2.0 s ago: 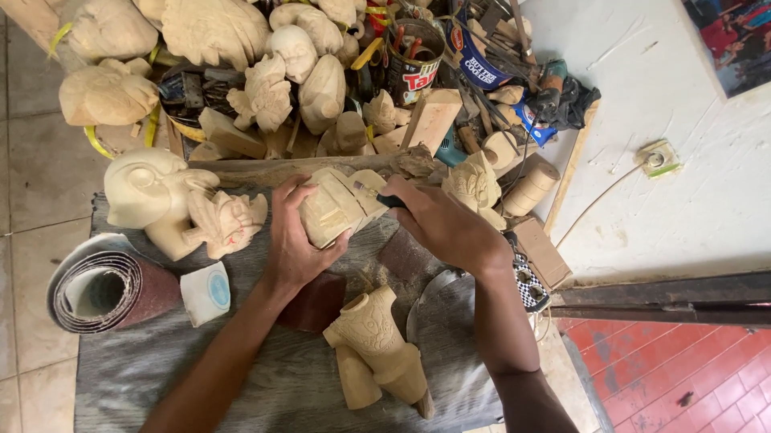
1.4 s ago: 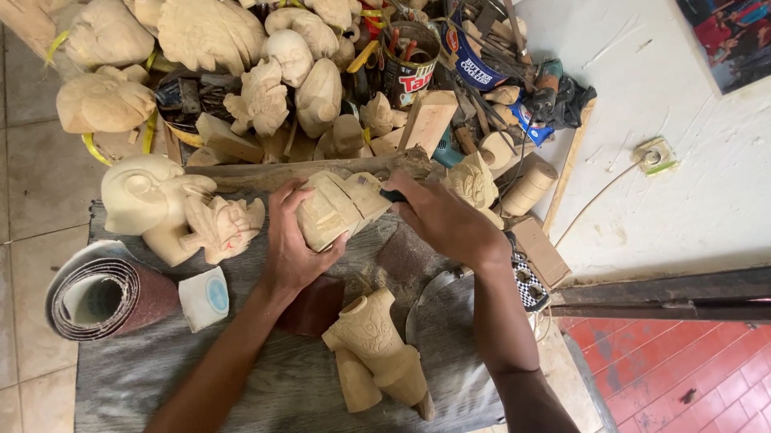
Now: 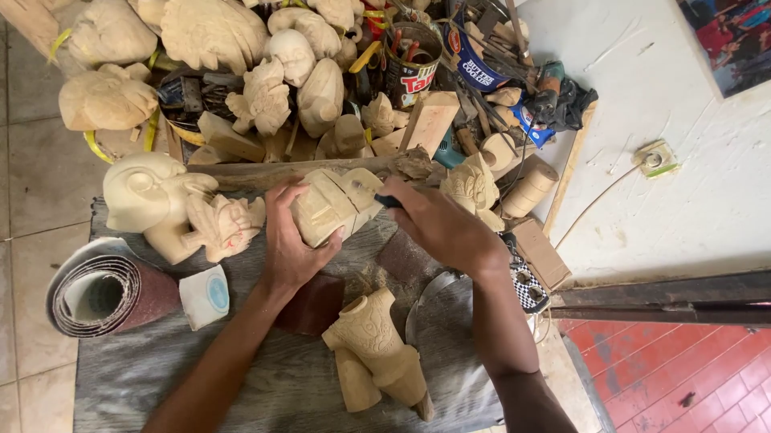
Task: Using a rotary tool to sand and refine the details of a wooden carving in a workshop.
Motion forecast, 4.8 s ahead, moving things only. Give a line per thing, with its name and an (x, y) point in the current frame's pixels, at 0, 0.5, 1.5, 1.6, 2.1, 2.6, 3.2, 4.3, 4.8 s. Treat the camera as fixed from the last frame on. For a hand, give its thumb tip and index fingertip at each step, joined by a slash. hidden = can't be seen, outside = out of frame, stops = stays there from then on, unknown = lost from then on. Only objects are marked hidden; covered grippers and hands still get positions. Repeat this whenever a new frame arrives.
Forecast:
black rotary tool with sanding bit: (389, 201) (382, 210) (369, 223) (368, 221) (368, 218) (362, 225) (384, 214) stops
left hand: (342, 228)/(305, 185) (340, 226)/(302, 185) (337, 224)/(298, 183) (337, 223)/(298, 183) (338, 224)/(299, 184) (339, 224)/(300, 183) (354, 235)/(320, 177) (343, 230)/(302, 176) (345, 231)/(303, 176)
right hand: (395, 215)/(380, 205) (389, 223)/(371, 214) (373, 236)/(359, 232) (374, 236)/(360, 229) (376, 233)/(361, 225) (362, 235)/(350, 231) (381, 226)/(369, 215) (390, 223)/(364, 209) (387, 227)/(359, 208)

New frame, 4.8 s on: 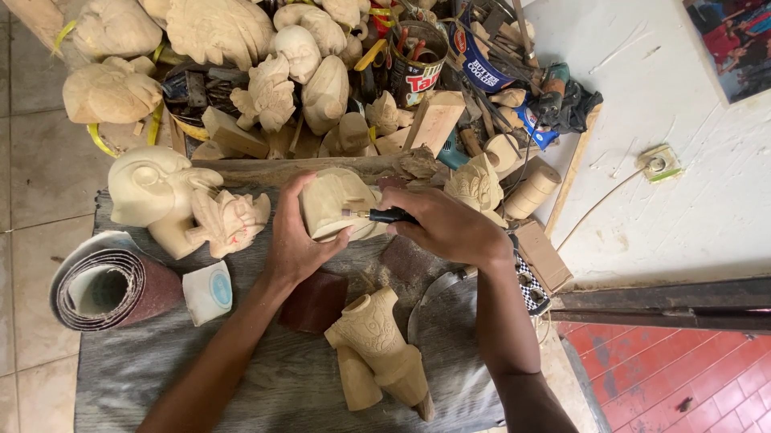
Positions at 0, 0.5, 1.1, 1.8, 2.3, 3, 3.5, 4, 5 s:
black rotary tool with sanding bit: (390, 215) (392, 217) (397, 214) (401, 216) (400, 210) (398, 209) (399, 207) (397, 206) (385, 193)
left hand: (350, 230)/(310, 173) (352, 231)/(315, 175) (351, 230)/(315, 175) (351, 229)/(314, 174) (350, 228)/(312, 172) (349, 227)/(313, 175) (350, 228)/(313, 175) (350, 229)/(311, 175) (355, 237)/(326, 181)
right hand: (394, 227)/(367, 207) (398, 226)/(369, 203) (403, 226)/(373, 201) (403, 227)/(376, 206) (403, 225)/(379, 207) (401, 220)/(381, 209) (399, 215)/(382, 207) (395, 216)/(379, 204) (388, 206)/(372, 195)

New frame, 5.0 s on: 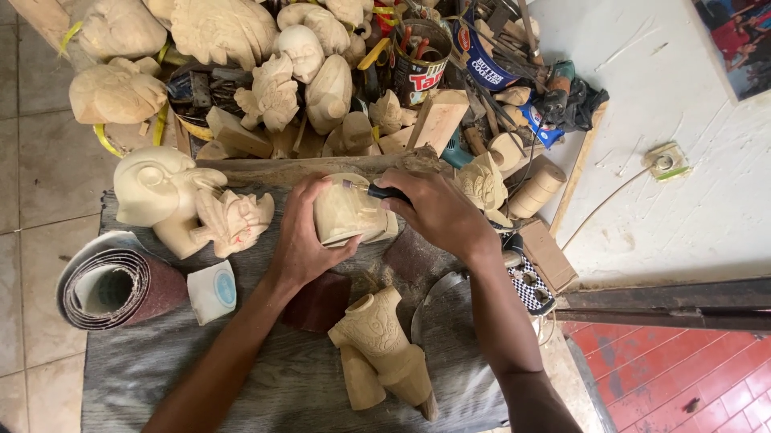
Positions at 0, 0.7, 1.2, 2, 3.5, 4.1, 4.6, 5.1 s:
black rotary tool with sanding bit: (388, 192) (404, 213) (387, 193) (399, 216) (390, 194) (397, 207) (398, 198) (402, 212)
right hand: (390, 205)/(375, 194) (406, 221)/(382, 204) (391, 207)/(373, 196) (402, 223)/(375, 207) (395, 208)/(374, 195) (398, 217)/(374, 200) (395, 209)/(373, 191) (406, 220)/(375, 193)

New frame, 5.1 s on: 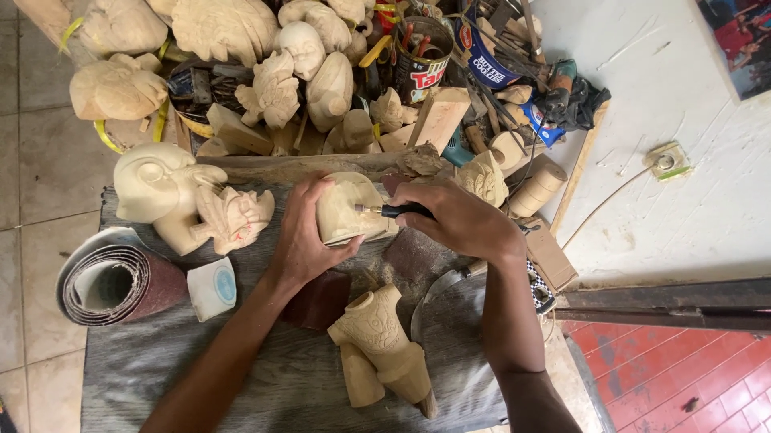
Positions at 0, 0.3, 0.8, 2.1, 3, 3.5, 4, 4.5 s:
rough carved wooden head block: (353, 208) (350, 207) (350, 207) (346, 209) (337, 215) stops
black rotary tool with sanding bit: (402, 210) (404, 211) (412, 208) (396, 200) (406, 211) (397, 215) (397, 226) (408, 230)
left hand: (360, 236)/(330, 181) (360, 232)/(329, 177) (357, 231)/(327, 175) (353, 240)/(309, 182) (349, 246)/(309, 176) (346, 245)/(314, 175) (345, 250)/(305, 187) (344, 250)/(306, 184)
right hand: (407, 219)/(376, 191) (410, 220)/(380, 193) (414, 215)/(392, 201) (398, 208)/(384, 184) (403, 220)/(393, 203) (399, 222)/(398, 199) (395, 233)/(393, 214) (397, 238)/(393, 222)

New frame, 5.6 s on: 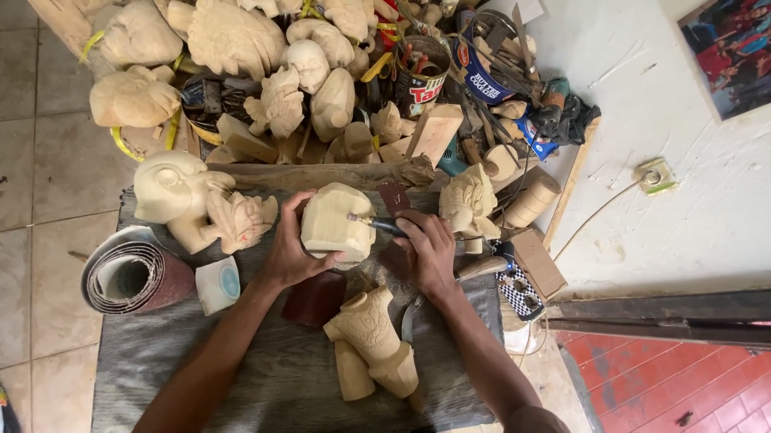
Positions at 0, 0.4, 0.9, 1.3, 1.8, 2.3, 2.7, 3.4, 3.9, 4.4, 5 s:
right hand: (394, 239)/(394, 216) (398, 231)/(389, 214) (393, 236)/(387, 220) (394, 235)/(390, 217) (395, 238)/(390, 221) (400, 235)/(394, 215) (402, 230)/(396, 210) (396, 243)/(387, 227) (396, 246)/(387, 233) (397, 244)/(388, 230) (403, 243)/(394, 228)

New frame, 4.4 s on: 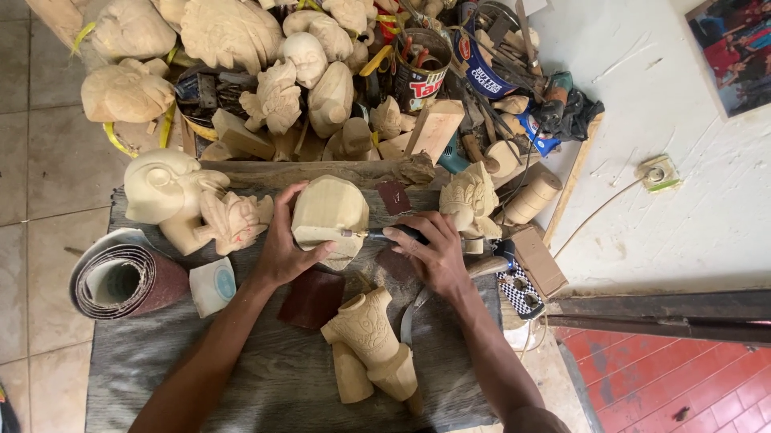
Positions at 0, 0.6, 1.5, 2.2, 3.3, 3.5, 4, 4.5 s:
rough carved wooden head block: (330, 220) (328, 220) (329, 221) (339, 228) (341, 229) (339, 226) (339, 231) (341, 232)
black rotary tool with sanding bit: (395, 233) (401, 231) (397, 232) (400, 224) (390, 226) (390, 221) (394, 217) (397, 227)
left hand: (334, 246)/(303, 185) (333, 245)/(299, 186) (335, 239)/(303, 180) (349, 225)/(336, 188) (356, 261)/(333, 178) (358, 255)/(339, 173) (352, 277)/(334, 181) (356, 275)/(336, 181)
right hand: (396, 246)/(387, 232) (402, 244)/(393, 229) (397, 244)/(390, 229) (405, 235)/(399, 216) (398, 240)/(386, 224) (403, 240)/(383, 222) (398, 235)/(378, 217) (401, 245)/(386, 233)

